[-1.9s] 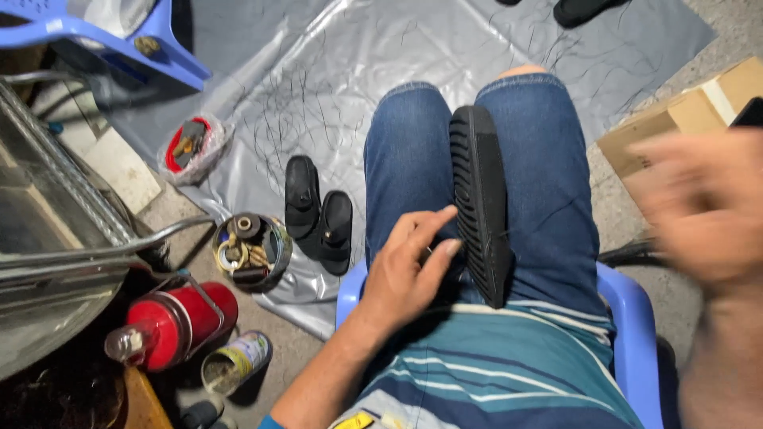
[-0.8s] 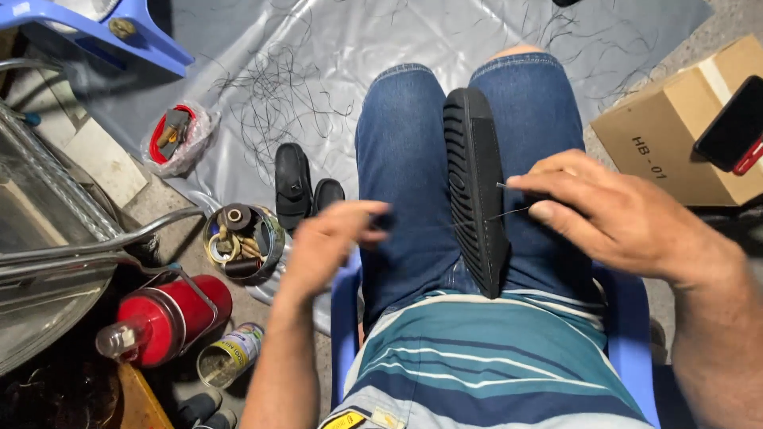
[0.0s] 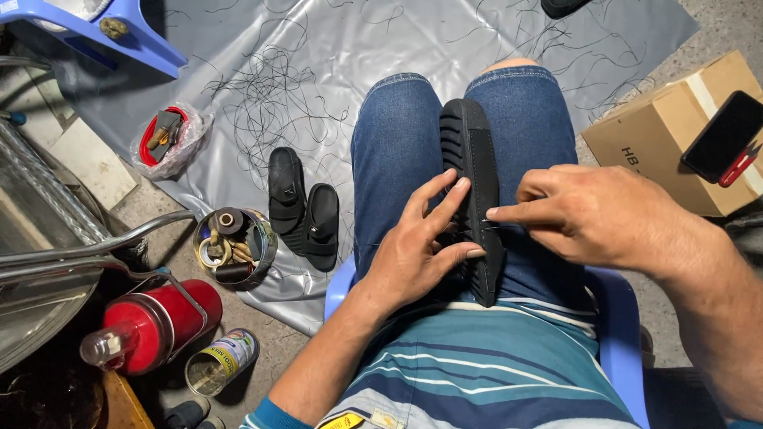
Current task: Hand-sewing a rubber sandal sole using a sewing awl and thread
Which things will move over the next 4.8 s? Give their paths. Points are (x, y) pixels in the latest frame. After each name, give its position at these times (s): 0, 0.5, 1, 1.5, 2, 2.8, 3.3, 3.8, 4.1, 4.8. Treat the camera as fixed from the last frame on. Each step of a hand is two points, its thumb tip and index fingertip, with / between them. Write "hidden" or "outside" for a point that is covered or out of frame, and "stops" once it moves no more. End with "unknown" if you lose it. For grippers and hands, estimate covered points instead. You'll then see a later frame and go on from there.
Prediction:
sewing awl: (510, 222) (500, 221) (497, 221) (496, 219) (560, 202) (594, 203) (517, 207) (522, 212) (514, 214) (509, 214)
black sewing thread: (459, 232) (452, 244) (446, 254) (471, 218) (521, 209) (500, 229) (497, 212) (492, 213) (434, 216) hidden
left hand: (477, 252)/(465, 183) (481, 251)/(468, 184) (430, 267)/(433, 261) (464, 234)/(470, 210) (497, 244)/(497, 195) (474, 254)/(479, 246) (453, 265)/(467, 265) (439, 248)/(469, 206) (317, 198)/(317, 199) (476, 244)/(463, 171)
right hand: (530, 231)/(492, 216) (514, 227)/(491, 214) (516, 230)/(490, 216) (514, 229)/(491, 214) (595, 216)/(541, 189) (585, 175)/(586, 179) (505, 214)/(502, 201) (498, 213)/(502, 207) (542, 220)/(502, 205) (527, 229)/(490, 207)

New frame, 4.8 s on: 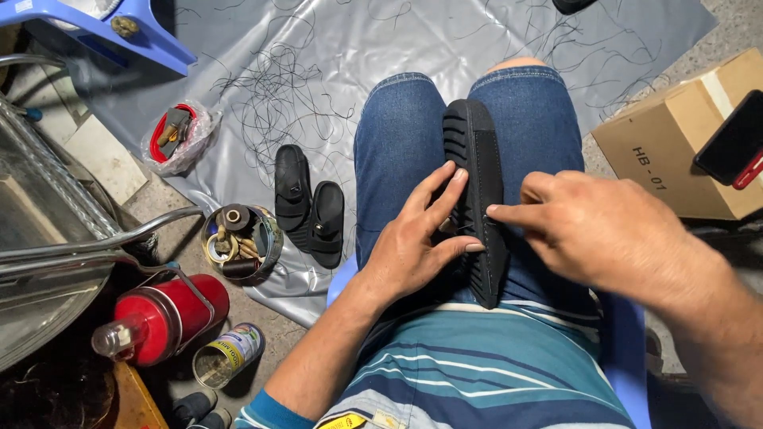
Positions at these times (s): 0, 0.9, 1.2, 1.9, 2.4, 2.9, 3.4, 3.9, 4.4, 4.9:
sewing awl: (510, 219) (498, 221) (488, 221) (496, 226) (578, 227) (510, 233) (530, 222) (523, 215) (513, 212) (504, 216)
black sewing thread: hidden (457, 236) (453, 246) (468, 221) (508, 224) (484, 231) (485, 221) (489, 214) (442, 223) (451, 220)
left hand: (477, 248)/(464, 175) (444, 251)/(449, 236) (435, 284)/(441, 278) (426, 248)/(478, 202) (484, 228)/(488, 218) (468, 256)/(472, 247) (438, 247)/(445, 218) (460, 257)/(458, 198) (311, 187)/(321, 205) (467, 248)/(453, 172)
right hand: (528, 234)/(492, 211) (510, 233)/(490, 215) (505, 238)/(481, 216) (529, 253)/(491, 216) (555, 245)/(526, 191) (497, 242)/(502, 240) (524, 232)/(513, 197) (499, 217)/(500, 213) (541, 222)/(499, 201) (530, 224)/(486, 213)

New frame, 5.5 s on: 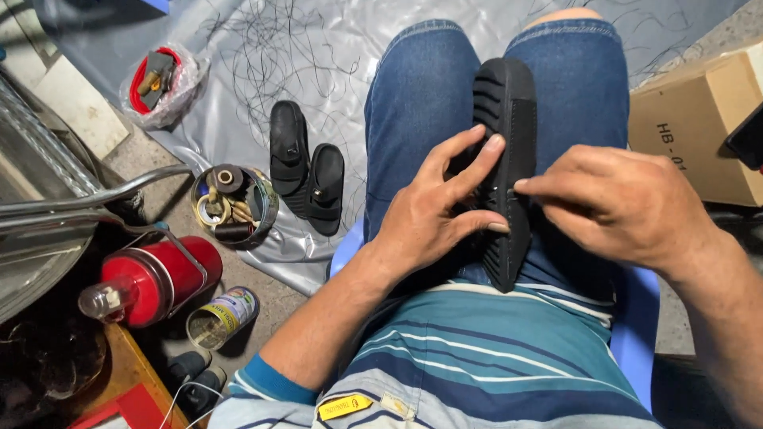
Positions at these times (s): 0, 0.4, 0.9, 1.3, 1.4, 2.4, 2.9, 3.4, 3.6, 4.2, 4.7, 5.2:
sewing awl: (527, 194) (528, 191) (527, 195) (617, 174) (609, 178) outside (570, 180) (581, 189) (554, 193) (542, 194) (534, 185) (532, 184)
black sewing thread: (494, 197) (481, 207) (504, 190) (564, 180) (565, 186) (553, 191) (549, 186) (532, 191) (461, 186) (478, 188) (494, 189) (507, 197)
left hand: (503, 230)/(498, 147) (457, 222)/(462, 212) (484, 210)/(507, 177) (508, 221)/(528, 172) (539, 222)/(545, 171) (482, 240)/(500, 225) (472, 316)/(498, 317) (443, 209)/(464, 186) (342, 148)/(338, 155) (508, 225)/(507, 144) (513, 221)/(505, 139) (499, 222)/(510, 214)
right hand: (543, 197)/(523, 188) (542, 202)/(530, 185) (541, 207)/(527, 188) (664, 191)/(608, 159) (649, 201)/(590, 163) outside (540, 181)/(547, 172) (559, 207)/(542, 177) (585, 209)/(539, 183) (559, 210)/(527, 180) (539, 186)/(536, 177) (554, 197)/(529, 180)

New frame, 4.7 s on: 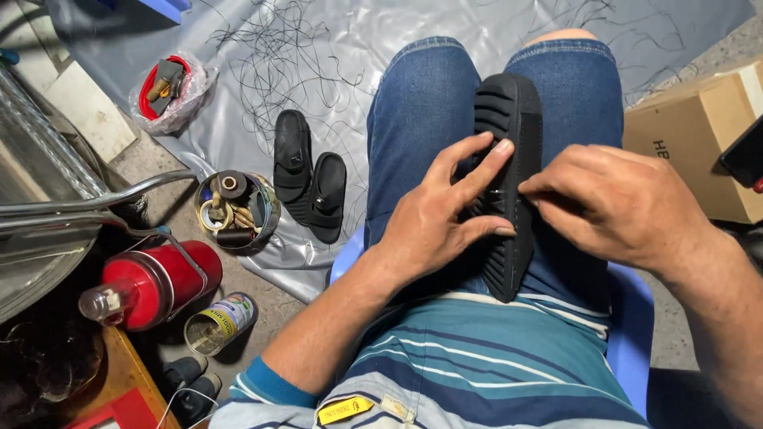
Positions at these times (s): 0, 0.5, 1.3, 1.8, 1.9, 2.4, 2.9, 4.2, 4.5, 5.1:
sewing awl: (529, 195) (528, 195) (600, 184) (572, 199) (560, 195) outside (568, 193) (544, 191) (540, 194) (530, 185)
black sewing thread: (491, 199) (503, 207) (555, 182) (522, 203) (518, 200) (565, 206) (530, 193) hidden hidden (490, 191)
left hand: (509, 230)/(502, 151) (495, 231)/(505, 223) (532, 216)/(541, 177) (494, 217)/(501, 215) (494, 220)/(502, 215) (493, 247)/(504, 229) (478, 293)/(501, 287) (502, 220)/(499, 140) (511, 219)/(506, 138) (508, 216)/(500, 138)
right hand: (535, 197)/(531, 188) (548, 207)/(525, 191) (627, 210)/(580, 172) (565, 208)/(574, 215) (556, 198)/(565, 201) outside (541, 193)/(537, 181) (571, 203)/(520, 183) (556, 211)/(529, 177) (541, 191)/(533, 177)

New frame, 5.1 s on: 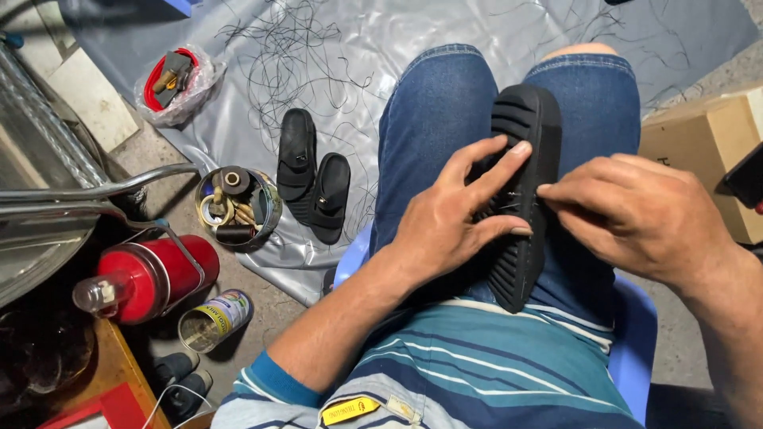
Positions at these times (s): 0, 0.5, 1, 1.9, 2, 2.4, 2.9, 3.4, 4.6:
sewing awl: (546, 198) (544, 195) (553, 205) (576, 200) (565, 219) (666, 203) (585, 194) (590, 190) (554, 193)
black sewing thread: (507, 203) (526, 220) (525, 194) (542, 199) (537, 211) (553, 202) (546, 189) (487, 183) hidden
left hand: (523, 228)/(519, 151) (513, 243)/(527, 231) (479, 222)/(543, 172) (530, 227)/(536, 214) (526, 235)/(533, 221) (490, 241)/(508, 211) (507, 256)/(521, 181) (385, 146)/(396, 164) (526, 225)/(527, 142)
right hand: (557, 205)/(549, 190) (566, 214)/(543, 191) (580, 227)/(548, 190) (566, 205)/(569, 199) (551, 223)/(549, 209) (638, 186)/(643, 142) (557, 190)/(554, 182) (609, 206)/(567, 177) (566, 216)/(542, 187)

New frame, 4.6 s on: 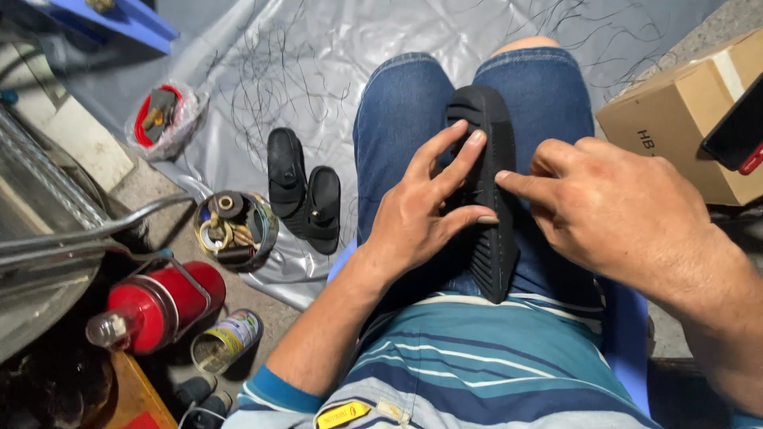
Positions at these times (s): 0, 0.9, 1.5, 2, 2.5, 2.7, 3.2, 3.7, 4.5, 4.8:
sewing awl: (515, 187) (499, 185) (501, 182) (512, 184) (559, 171) (563, 172) (541, 187) (678, 148) (551, 180) (534, 175)
black sewing thread: hidden (463, 193) (470, 201) (488, 180) (521, 179) (523, 179) (503, 187) (536, 185) (504, 180) (439, 188)
left hand: (491, 221)/(478, 142) (482, 219)/(468, 139) (449, 223)/(469, 214) (465, 221)/(487, 178) (489, 209)/(501, 160) (507, 209)/(512, 174) (492, 216)/(495, 200) (461, 231)/(478, 202) (442, 205)/(474, 166) (308, 138)/(324, 162)
right hand: (528, 208)/(504, 182) (506, 184)/(500, 175) (526, 199)/(497, 176) (525, 200)/(495, 175) (602, 193)/(543, 155) (598, 195)/(542, 159) (527, 193)/(533, 185) (639, 127)/(648, 88) (521, 182)/(516, 175) (567, 184)/(519, 164)

